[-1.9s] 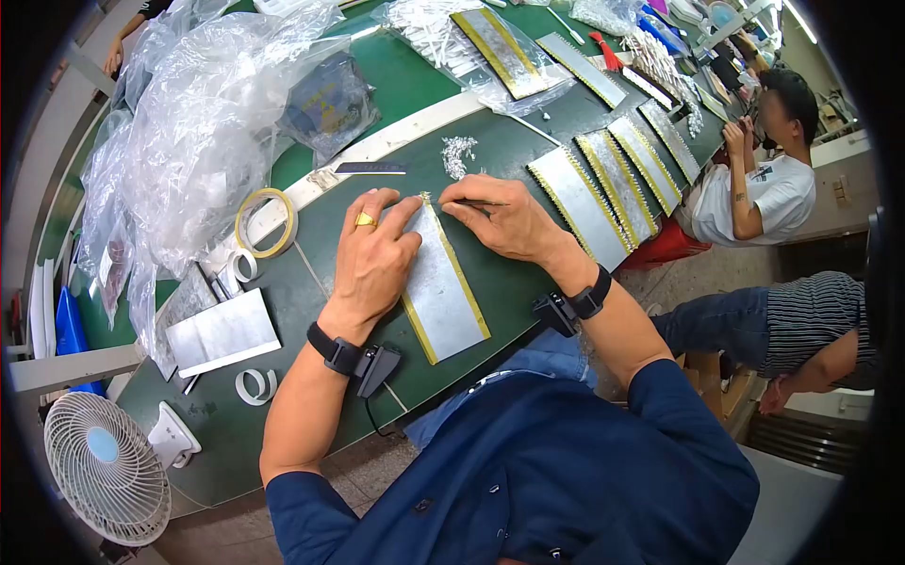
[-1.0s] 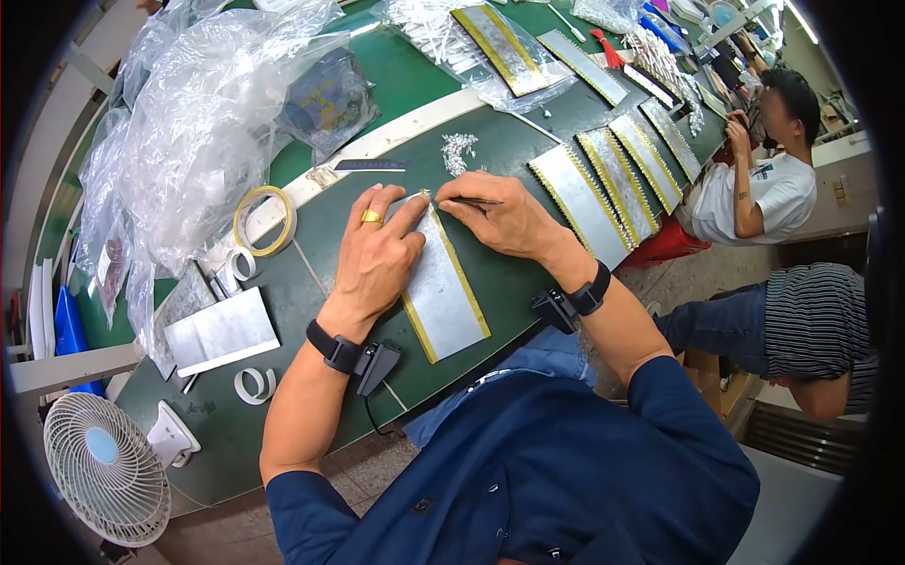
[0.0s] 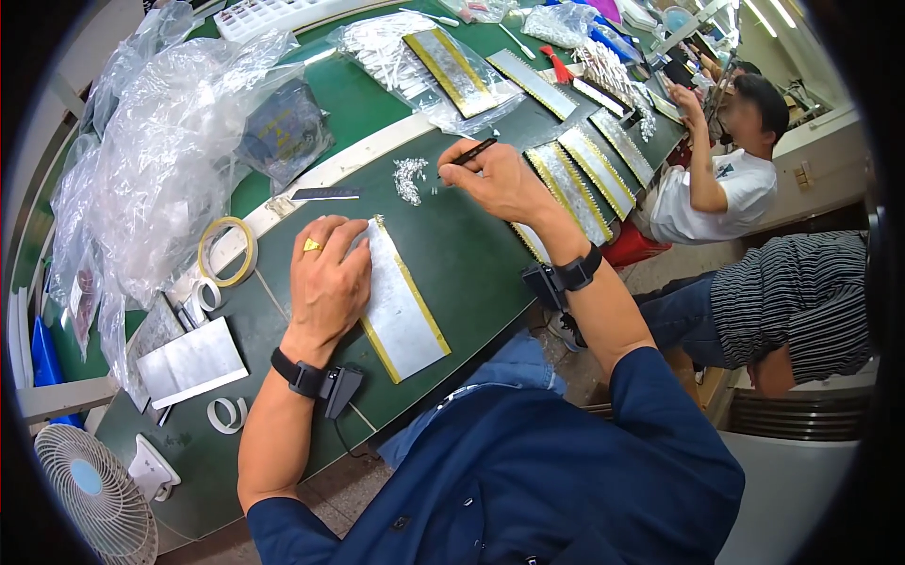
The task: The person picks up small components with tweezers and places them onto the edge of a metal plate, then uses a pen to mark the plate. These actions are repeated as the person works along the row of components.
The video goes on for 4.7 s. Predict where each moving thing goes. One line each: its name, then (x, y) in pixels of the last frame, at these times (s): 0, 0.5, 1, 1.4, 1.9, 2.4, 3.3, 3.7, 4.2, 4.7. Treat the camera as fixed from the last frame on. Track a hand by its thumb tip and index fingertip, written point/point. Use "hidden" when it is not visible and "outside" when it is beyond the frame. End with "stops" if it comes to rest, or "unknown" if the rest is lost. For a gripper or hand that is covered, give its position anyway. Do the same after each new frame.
black tweezers: (468, 154) (466, 154) (461, 160) (460, 161) (469, 154) (469, 155) (430, 258) (427, 263) (423, 264) (461, 216)
right hand: (444, 173)/(448, 174) (444, 173)/(446, 170) (444, 178)/(448, 177) (443, 179)/(445, 180) (451, 172)/(458, 173) (448, 173)/(453, 174) (412, 253)/(403, 240) (415, 261)/(398, 244) (411, 261)/(395, 246) (429, 210)/(430, 197)

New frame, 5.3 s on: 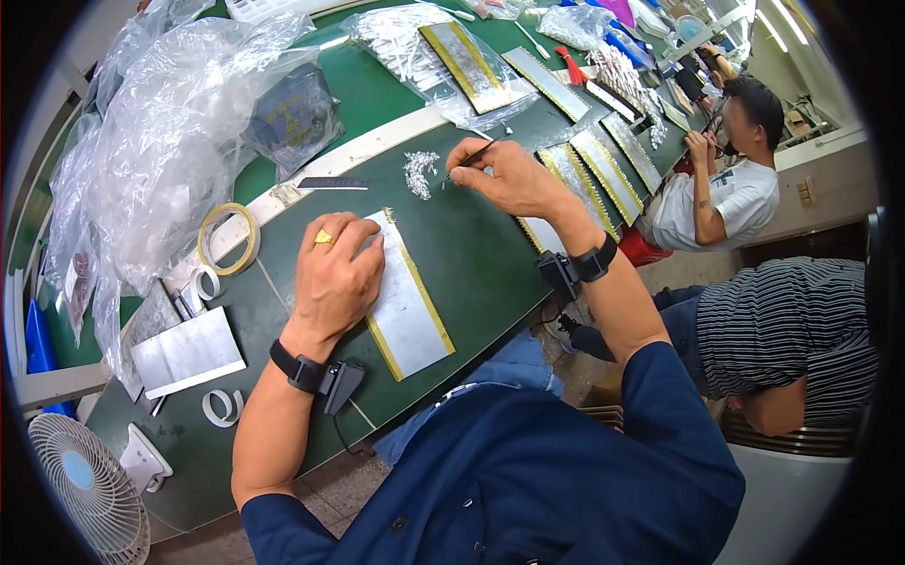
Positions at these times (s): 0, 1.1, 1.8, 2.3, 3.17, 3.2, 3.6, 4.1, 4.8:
black tweezers: (474, 157) (469, 159) (451, 247) (446, 258) (460, 219) (460, 220) (454, 247) (447, 253) (443, 203)
left hand: (377, 246)/(376, 244) (377, 248)/(376, 243) (378, 252)/(376, 256) (381, 264)/(376, 266) (387, 254)/(382, 256) (387, 254)/(382, 256) (389, 259)/(385, 258) (389, 261)/(385, 260) (374, 262)/(369, 263)
right hand: (455, 173)/(457, 172) (450, 176)/(452, 176) (427, 234)/(423, 223) (421, 248)/(418, 237) (429, 226)/(419, 224) (429, 226)/(419, 225) (417, 254)/(414, 243) (417, 257)/(413, 249) (416, 218)/(412, 212)

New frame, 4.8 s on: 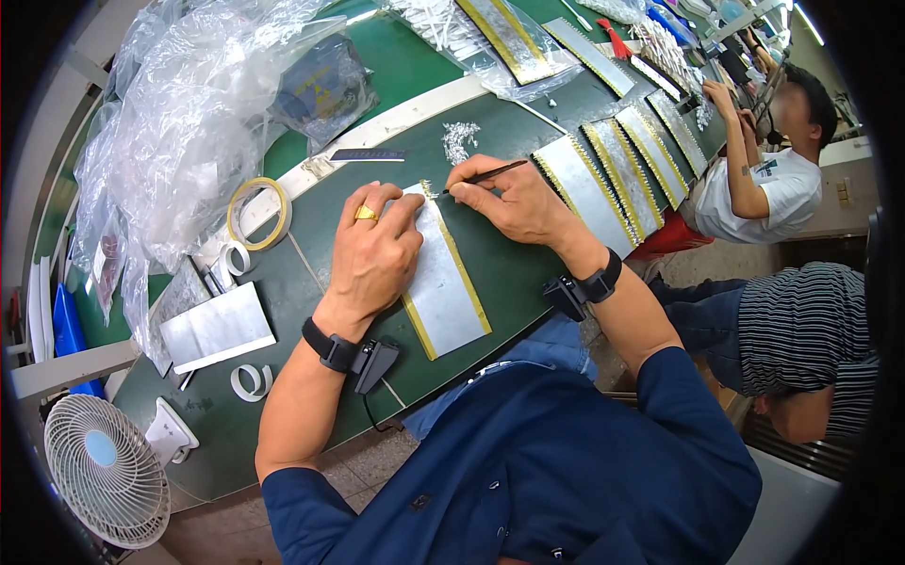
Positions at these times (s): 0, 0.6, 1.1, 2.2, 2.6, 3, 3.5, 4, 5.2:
black tweezers: (484, 177) (481, 179) (507, 176) (492, 187) (506, 207) (490, 192) (481, 103) (468, 112) (480, 145)
left hand: (411, 236)/(406, 236) (413, 240)/(408, 240) (414, 223)/(410, 227) (399, 233)/(391, 252) (418, 237)/(420, 233) (393, 242)/(395, 242) (381, 234)/(376, 246) (387, 231)/(381, 241) (394, 233)/(386, 248)
right hand: (455, 191)/(451, 185) (454, 195)/(451, 190) (481, 175)/(480, 181) (472, 179)/(459, 174) (480, 192)/(463, 189) (453, 182)/(434, 173) (462, 89)/(444, 91) (447, 99)/(429, 106) (459, 134)/(439, 131)

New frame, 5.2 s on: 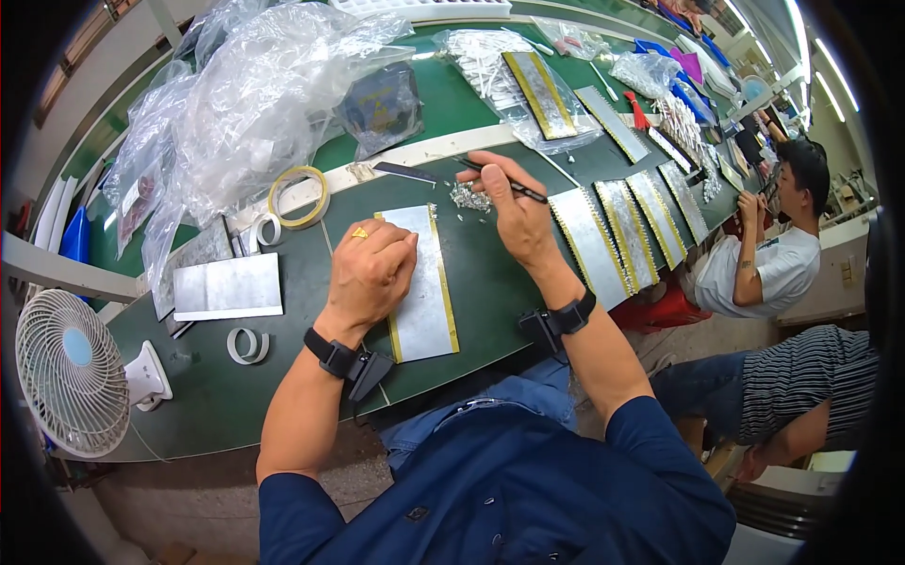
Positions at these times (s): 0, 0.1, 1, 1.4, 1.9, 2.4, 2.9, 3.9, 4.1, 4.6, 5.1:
black tweezers: (502, 181) (519, 190) (508, 226) (492, 234) (478, 256) (477, 259) (477, 258) (486, 234) (481, 263) (495, 219) (474, 191)
left hand: (413, 243)/(404, 254) (412, 244)/(403, 254) (411, 244)/(407, 251) (413, 246)/(413, 248) (418, 249)/(414, 253) (417, 252)/(414, 253) (416, 255)/(412, 259) (412, 252)/(414, 248) (413, 252)/(416, 248) (409, 246)/(419, 237) (410, 245)/(407, 254)
right hand: (486, 167)/(469, 164) (481, 190)/(480, 193) (478, 218)/(480, 219) (472, 235)/(474, 224) (463, 257)/(455, 240) (463, 262)/(454, 245) (456, 258)/(451, 242) (462, 237)/(464, 226) (461, 259)/(459, 245) (469, 218)/(466, 227) (451, 192)/(456, 202)

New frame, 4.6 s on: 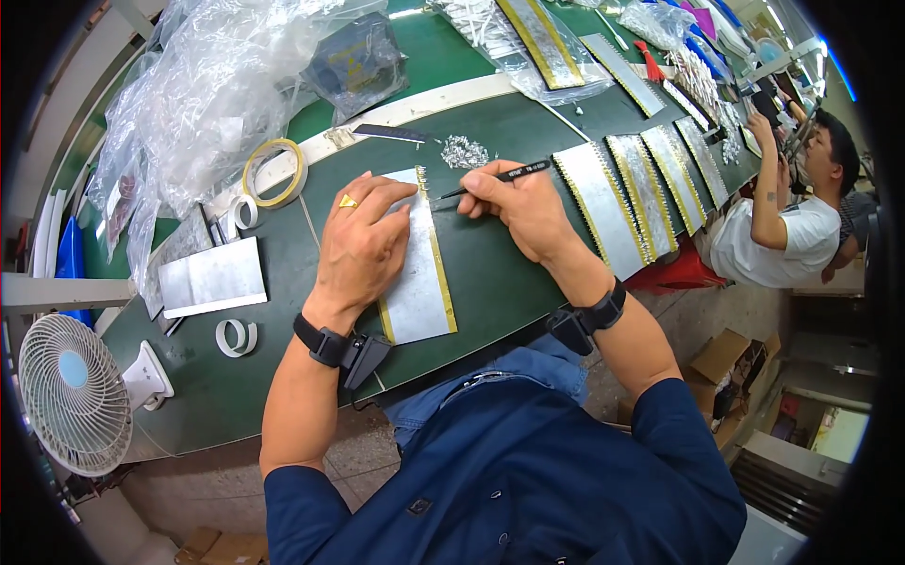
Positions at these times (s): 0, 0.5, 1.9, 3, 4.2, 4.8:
black tweezers: (496, 179) (471, 149) (457, 114) (443, 116) (471, 242) (459, 242)
left hand: (400, 214)/(410, 204) (401, 213)/(399, 223) (397, 204)/(395, 216) unknown
right hand: (467, 180)/(464, 189) (445, 151)/(452, 162) (438, 131)/(433, 127) (435, 132)/(431, 129) (456, 240)/(446, 222) (451, 239)/(440, 220)

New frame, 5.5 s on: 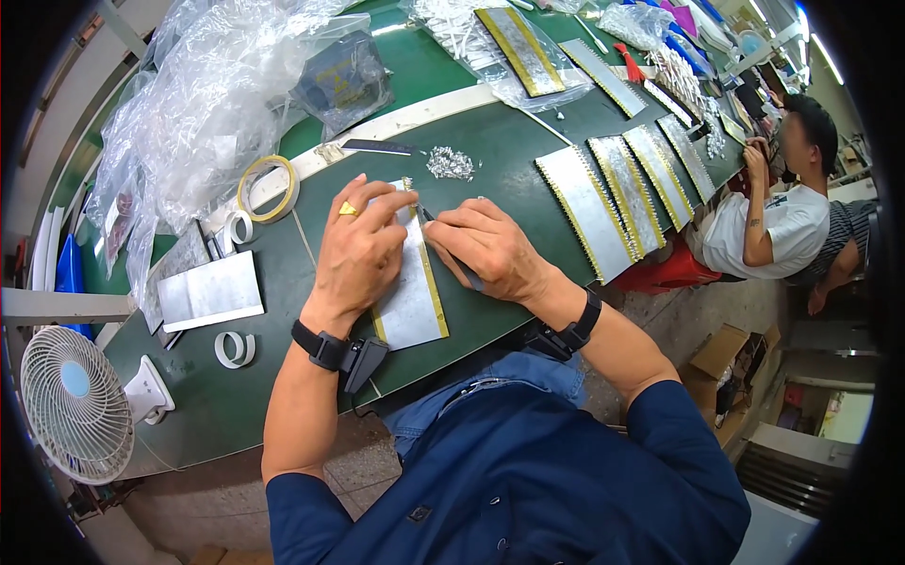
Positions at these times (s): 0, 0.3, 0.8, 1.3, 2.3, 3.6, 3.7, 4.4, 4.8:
black tweezers: (452, 251) (456, 263) (522, 203) (506, 225) (458, 164) (451, 163) (452, 163) (532, 181) (524, 177)
left hand: (397, 235)/(397, 241) (432, 234)/(428, 234) (364, 205)/(365, 210) (366, 210)/(366, 220) (380, 240)/(377, 246) (387, 247)/(383, 253) (387, 247)/(383, 253) (384, 232)/(378, 242) (383, 232)/(378, 241)
right hand: (441, 248)/(431, 230) (436, 246)/(427, 231) (498, 194)/(494, 195) (475, 223)/(475, 221) (437, 164)/(439, 175) (433, 162)/(434, 171) (434, 161)/(435, 171) (502, 174)/(501, 180) (496, 168)/(497, 177)

